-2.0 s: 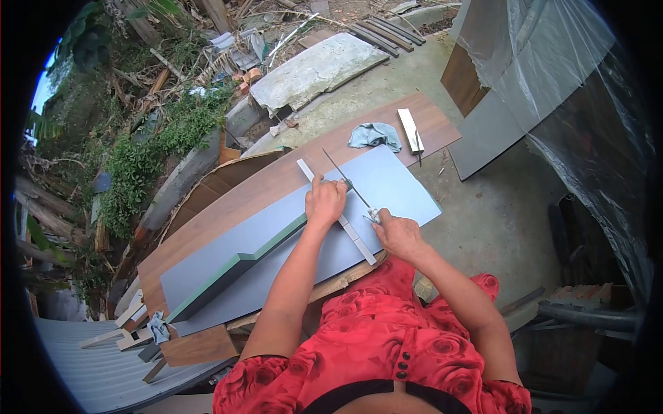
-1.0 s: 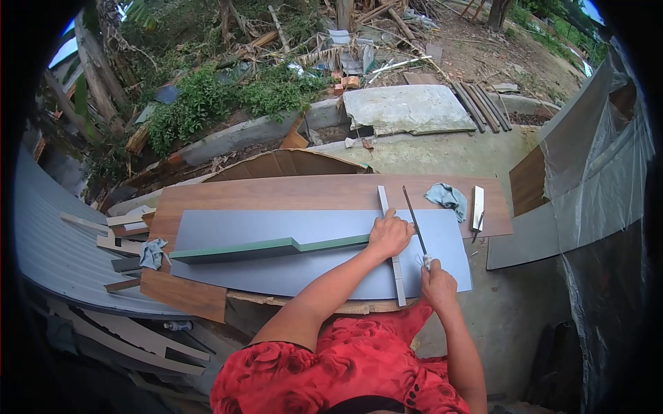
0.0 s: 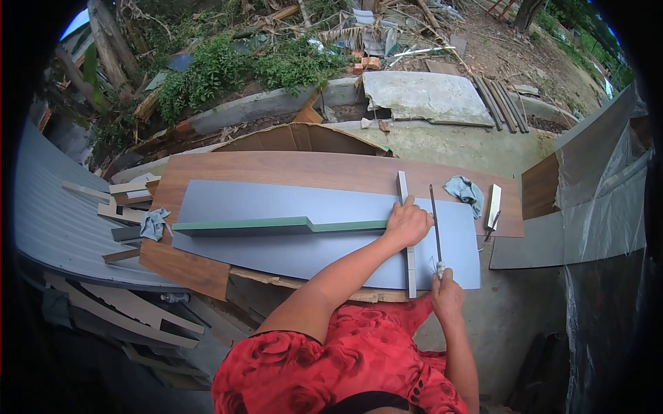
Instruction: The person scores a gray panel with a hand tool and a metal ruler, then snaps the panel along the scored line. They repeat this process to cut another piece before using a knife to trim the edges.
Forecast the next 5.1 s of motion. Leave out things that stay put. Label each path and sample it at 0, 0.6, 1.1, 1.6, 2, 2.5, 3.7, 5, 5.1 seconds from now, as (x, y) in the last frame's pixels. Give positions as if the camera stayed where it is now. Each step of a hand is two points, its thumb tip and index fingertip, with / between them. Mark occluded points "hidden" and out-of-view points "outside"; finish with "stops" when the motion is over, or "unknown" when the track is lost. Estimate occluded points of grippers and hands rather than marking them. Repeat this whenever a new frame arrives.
long metal blade with cloth-wrapped handle: (437, 240) (436, 221) (437, 219) (442, 265) (437, 227) (436, 216) (472, 276) (480, 300) (479, 297)
left hand: (429, 217)/(417, 222) (431, 218)/(419, 221) (432, 217)/(420, 220) (432, 217)/(420, 221) (431, 217)/(419, 221) (430, 217)/(419, 220) (436, 218)/(431, 211) (460, 310)/(459, 312) (460, 315)/(459, 318)
right hand: (435, 277)/(444, 278) (435, 256)/(444, 256) (436, 255)/(445, 257) (439, 298)/(448, 299) (436, 260)/(444, 261) (436, 251)/(444, 252) (454, 312)/(456, 293) (470, 328)/(468, 312) (468, 329)/(464, 314)

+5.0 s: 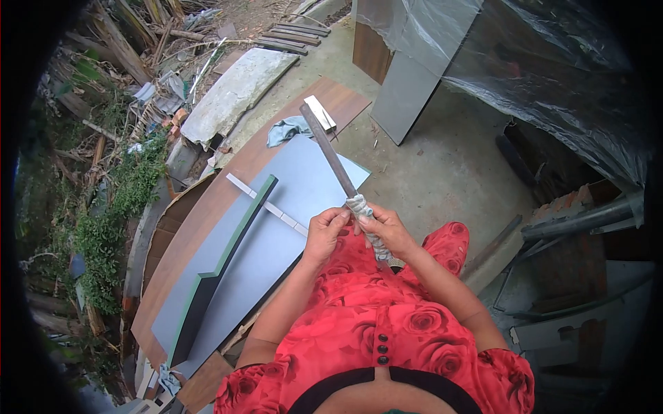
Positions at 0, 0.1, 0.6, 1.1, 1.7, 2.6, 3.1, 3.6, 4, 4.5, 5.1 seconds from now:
long metal blade with cloth-wrapped handle: (349, 189) (344, 190) (312, 186) (292, 190) (306, 201) (297, 195) (300, 197) (267, 177) (293, 191) (300, 196) (283, 187)
left hand: (345, 214)/(350, 215) (349, 217)/(355, 219) (264, 182)/(260, 179) (263, 179)/(259, 188) stops
right hand: (361, 218)/(350, 208) (361, 221)/(349, 213) (330, 211)/(333, 212) (308, 209)/(320, 202) (331, 223)/(341, 217) (322, 220)/(331, 211) (324, 220)/(334, 212) (293, 200)/(302, 194) (319, 212)/(326, 205) (322, 218)/(331, 210) (308, 208)/(314, 201)

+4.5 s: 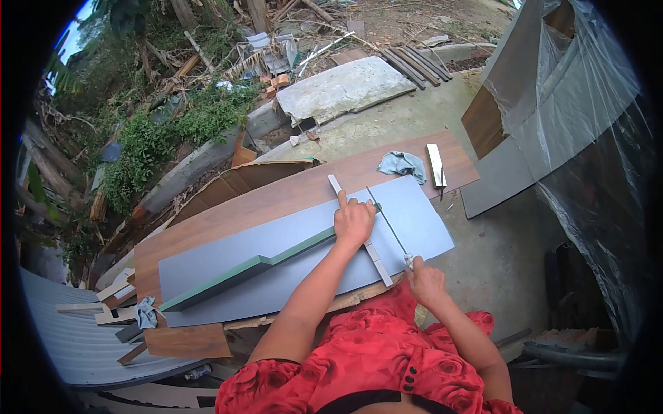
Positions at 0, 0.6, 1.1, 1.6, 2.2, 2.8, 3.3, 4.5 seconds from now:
long metal blade with cloth-wrapped handle: (397, 238) (387, 221) (373, 200) (379, 207) (391, 224) (397, 237) (388, 221) (375, 199)
right hand: (407, 267)/(417, 265) (399, 253)/(407, 249) (387, 230)/(395, 228) (395, 241)/(403, 239) (405, 256)/(413, 253) (413, 269)/(420, 266) (401, 255)/(410, 251) (390, 233)/(398, 229)

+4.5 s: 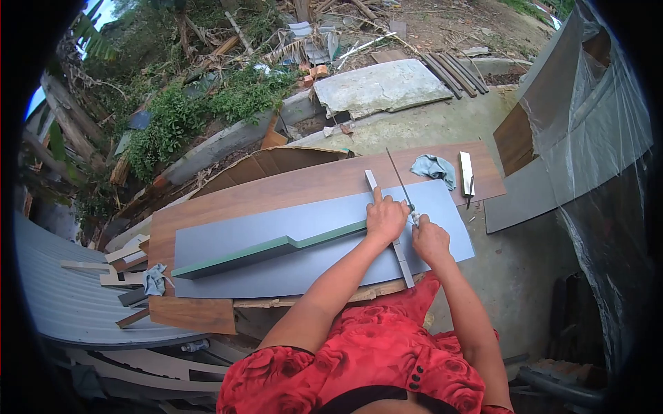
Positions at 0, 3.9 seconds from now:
long metal blade with cloth-wrapped handle: (407, 198) (476, 337)
right hand: (417, 233)/(425, 230) (469, 346)/(459, 346)

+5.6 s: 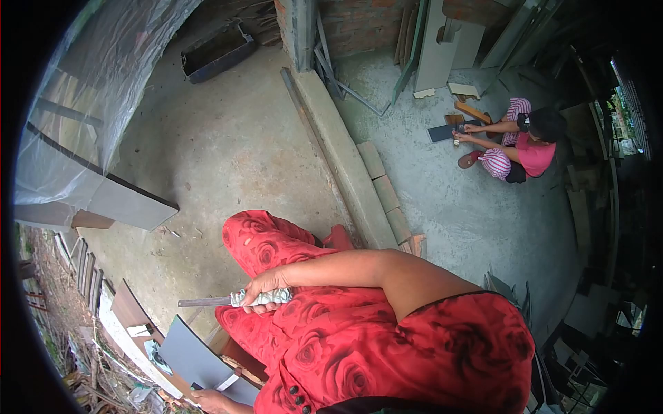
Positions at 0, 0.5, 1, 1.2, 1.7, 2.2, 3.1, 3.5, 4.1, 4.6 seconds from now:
long metal blade with cloth-wrapped handle: (232, 300) (231, 300) (231, 300) (231, 300) (233, 301) (233, 300) (232, 294) (190, 371) (195, 390) (199, 384)

